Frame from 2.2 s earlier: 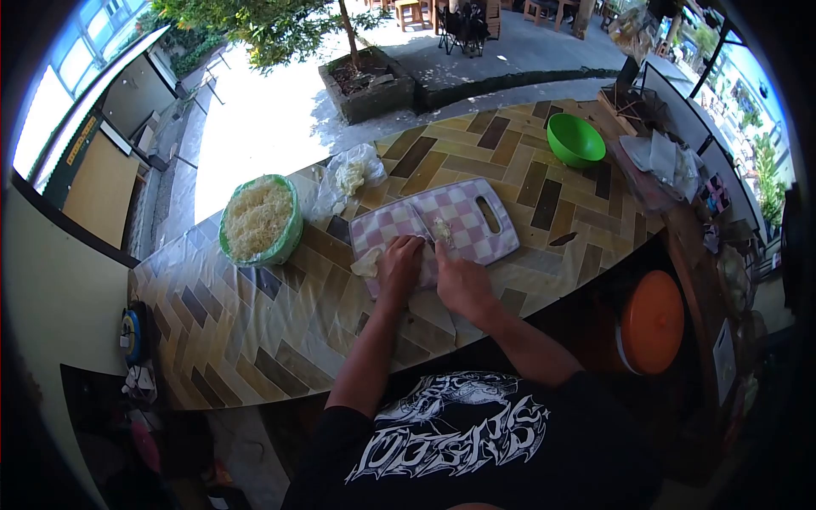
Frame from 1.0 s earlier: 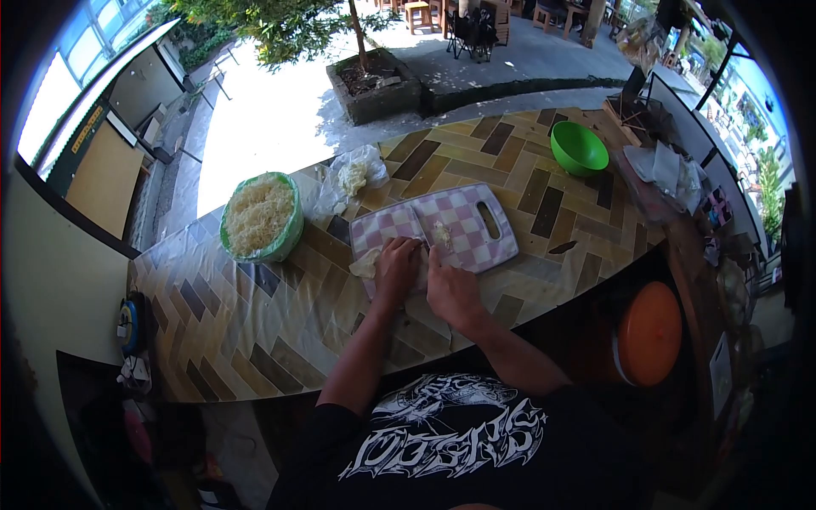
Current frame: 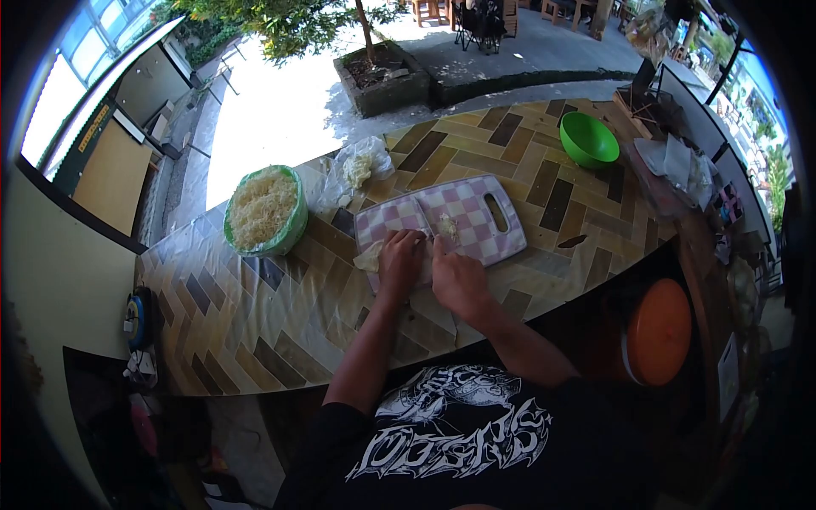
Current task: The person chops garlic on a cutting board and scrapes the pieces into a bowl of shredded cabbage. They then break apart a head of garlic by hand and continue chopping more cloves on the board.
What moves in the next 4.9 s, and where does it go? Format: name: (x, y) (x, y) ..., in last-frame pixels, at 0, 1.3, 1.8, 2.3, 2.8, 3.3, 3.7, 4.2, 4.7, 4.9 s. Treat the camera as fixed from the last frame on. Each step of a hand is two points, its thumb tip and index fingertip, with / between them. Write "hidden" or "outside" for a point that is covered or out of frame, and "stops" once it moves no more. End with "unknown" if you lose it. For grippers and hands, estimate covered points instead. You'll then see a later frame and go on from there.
left hand: (422, 242)/(422, 237) (423, 242)/(422, 237) (423, 243)/(421, 239) (421, 243)/(420, 239) (421, 242)/(417, 239) (420, 242)/(417, 238) (420, 241)/(417, 239) (420, 240)/(416, 234) (414, 239)/(409, 227) (410, 238)/(406, 227)

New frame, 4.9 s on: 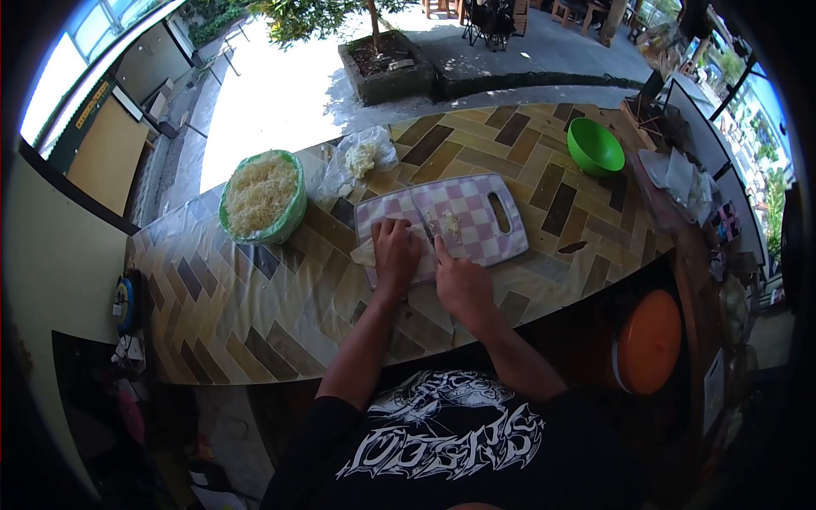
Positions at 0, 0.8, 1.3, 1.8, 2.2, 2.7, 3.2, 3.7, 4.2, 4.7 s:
kitchen knife: (426, 224) (421, 222) (425, 222) (402, 242) (457, 231) (437, 231) (433, 224) (429, 220) (430, 223) (428, 216)
pale cabbage leaf piece: (363, 254) (363, 254) (363, 254) (375, 251) (416, 237) (424, 234) (426, 228) (425, 231) (424, 232) hidden
left hand: (412, 234)/(408, 222) (411, 233)/(411, 229) (409, 226)/(410, 222) (381, 259)/(373, 240) (416, 245)/(416, 231) (428, 237)/(422, 231) (426, 237)/(427, 232) (425, 240)/(426, 231) stops
right hand: (442, 272)/(440, 237) (436, 268)/(435, 234) (438, 261)/(437, 226) (429, 284)/(418, 255) (473, 274)/(471, 241) (460, 279)/(451, 246) (458, 274)/(447, 239) (452, 270)/(445, 232) (446, 273)/(444, 237) (442, 266)/(442, 232)

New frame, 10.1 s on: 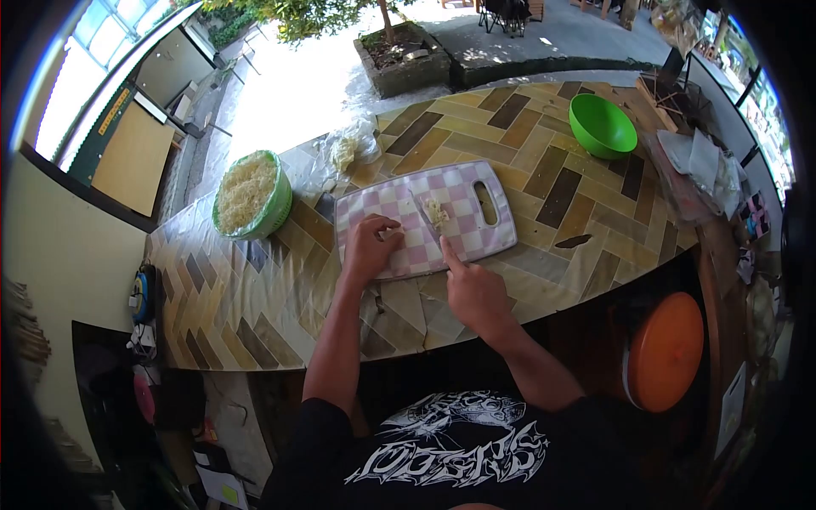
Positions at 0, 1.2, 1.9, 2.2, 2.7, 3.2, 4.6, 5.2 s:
kitchen knife: (428, 224) (398, 221) (398, 224) (396, 224) (400, 226) (400, 231) (394, 216) (393, 221)
right hand: (452, 279)/(446, 239) (422, 276)/(417, 236) (415, 276)/(414, 239) (417, 279)/(414, 239) (420, 280)/(418, 240) (424, 294)/(421, 251) (411, 273)/(411, 235) (410, 273)/(410, 234)

